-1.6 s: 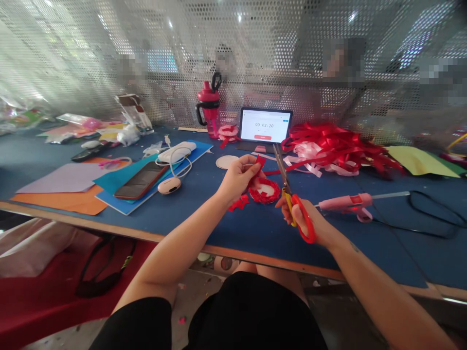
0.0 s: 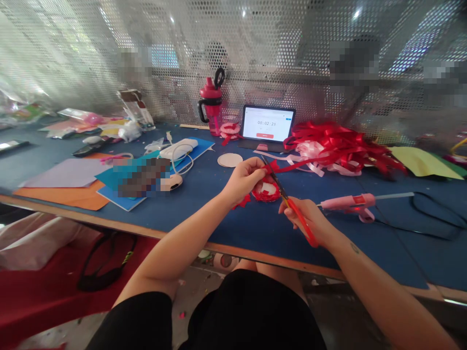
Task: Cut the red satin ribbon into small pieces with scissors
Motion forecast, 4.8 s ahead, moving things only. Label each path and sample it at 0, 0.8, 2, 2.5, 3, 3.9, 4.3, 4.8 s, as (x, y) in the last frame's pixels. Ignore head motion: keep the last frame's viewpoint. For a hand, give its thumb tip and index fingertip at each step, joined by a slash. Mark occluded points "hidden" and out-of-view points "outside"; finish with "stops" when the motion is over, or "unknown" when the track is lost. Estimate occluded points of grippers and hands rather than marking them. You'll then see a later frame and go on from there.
left hand: (267, 170)/(262, 174) (265, 169)/(260, 171) (262, 156)/(260, 159) (267, 164)/(263, 168) (267, 173)/(263, 177) (269, 172)/(264, 176) (268, 166)/(267, 168) (271, 163)/(264, 166)
right hand: (282, 207)/(282, 216) (280, 205)/(288, 220) (288, 209)/(282, 210) (284, 206)/(283, 212) (281, 207)/(286, 216) (281, 206)/(290, 221) (291, 197)/(284, 211) (294, 207)/(281, 209)

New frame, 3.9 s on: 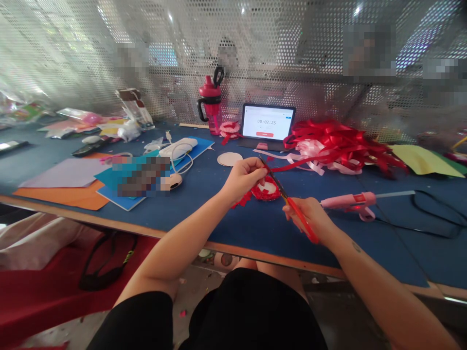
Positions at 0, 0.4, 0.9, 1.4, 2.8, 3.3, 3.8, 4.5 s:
left hand: (268, 171)/(263, 174) (267, 164)/(267, 167) (271, 162)/(263, 164) (272, 164)/(265, 168) (268, 168)/(264, 171) (268, 165)/(269, 167) (267, 160)/(265, 164) (270, 168)/(264, 174)
right hand: (280, 205)/(289, 220) (291, 196)/(284, 210) (294, 206)/(280, 208) (283, 208)/(281, 208) (282, 204)/(287, 219) (293, 204)/(280, 208) (284, 206)/(283, 206) (280, 208)/(283, 213)

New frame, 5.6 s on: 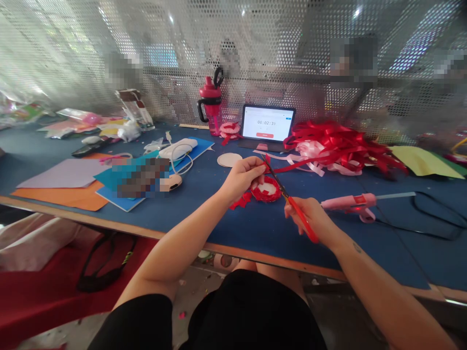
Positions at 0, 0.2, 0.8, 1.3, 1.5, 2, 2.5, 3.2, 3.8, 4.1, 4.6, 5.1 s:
right hand: (283, 205)/(288, 218) (283, 206)/(287, 219) (283, 209)/(285, 218) (285, 210)/(285, 220) (285, 209)/(286, 219) (284, 210)/(287, 221) (283, 206)/(287, 221) (291, 210)/(278, 210) (282, 208)/(282, 206) (280, 211)/(281, 208) (280, 208)/(284, 216) (282, 205)/(284, 218)

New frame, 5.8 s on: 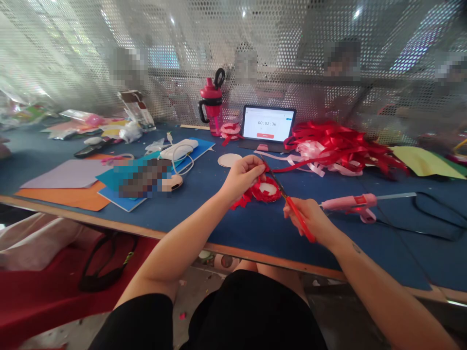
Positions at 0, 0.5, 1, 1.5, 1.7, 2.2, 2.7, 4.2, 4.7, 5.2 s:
left hand: (267, 166)/(262, 170) (257, 159)/(259, 158) (265, 161)/(261, 167) (264, 162)/(262, 166) (265, 163)/(261, 168) (265, 166)/(260, 171) (263, 167)/(260, 171) (259, 159)/(259, 159) (265, 166)/(262, 168) (260, 168)/(258, 170)
right hand: (283, 207)/(287, 218) (288, 205)/(279, 210) (280, 210)/(280, 210) (282, 208)/(281, 210) (282, 208)/(281, 211) (281, 207)/(284, 219) (281, 210)/(287, 220) (281, 208)/(280, 209) (280, 210)/(281, 211) (279, 210)/(281, 213)

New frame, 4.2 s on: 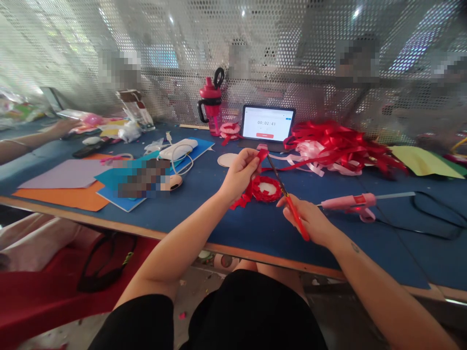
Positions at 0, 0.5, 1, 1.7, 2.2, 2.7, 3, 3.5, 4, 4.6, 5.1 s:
red and yellow handled scissors: (287, 197) (286, 199) (285, 201) (285, 202) (289, 196) (298, 187) (303, 183) (296, 186) (308, 183) (357, 174) (335, 176)
long red satin ribbon strip: (266, 169) (269, 169) (269, 169) (269, 169) (267, 169) (270, 168) (268, 170) (276, 199) (287, 198) (254, 174) (243, 206)
left hand: (259, 158)/(259, 159) (265, 165)/(262, 168) (260, 168)/(258, 170) (261, 169)/(258, 171) (259, 164)/(260, 164) (265, 167)/(274, 161) (279, 196)/(283, 193) (281, 210)/(279, 209) (290, 210)/(280, 210) (239, 162)/(224, 170) (241, 168)/(233, 163)
right hand: (281, 208)/(280, 209) (280, 210)/(281, 211) (279, 209)/(281, 213) (280, 210)/(285, 221) (283, 202)/(281, 210) (298, 188)/(286, 203) (291, 196)/(290, 199) (280, 204)/(287, 202) (292, 196)/(296, 201) (326, 184)/(333, 190) (310, 185)/(315, 193)

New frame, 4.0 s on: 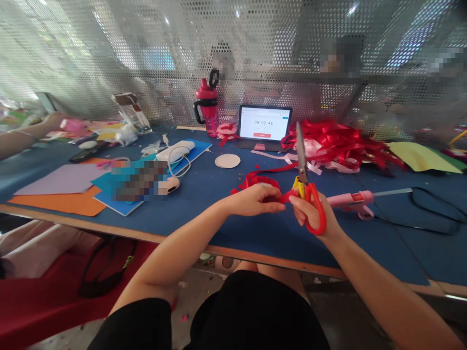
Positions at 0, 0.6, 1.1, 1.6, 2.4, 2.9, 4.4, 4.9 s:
red and yellow handled scissors: (304, 182) (353, 172) (332, 175) (310, 172) (287, 199) stops
long red satin ribbon strip: (285, 197) (250, 175) (240, 207) (229, 180) (219, 179) stops
left hand: (287, 209)/(277, 210) (235, 163)/(220, 171) (237, 168)/(229, 164) (284, 181)/(287, 185) (257, 161)/(254, 169) (264, 165)/(259, 173) (262, 159)/(258, 168) (261, 158)/(254, 164)
right hand: (289, 196)/(293, 201) (323, 183)/(329, 189) (307, 184)/(312, 192) (293, 182)/(295, 190) (285, 215)/(282, 216) (288, 213)/(283, 222) (286, 204)/(283, 219) (286, 212)/(281, 215)

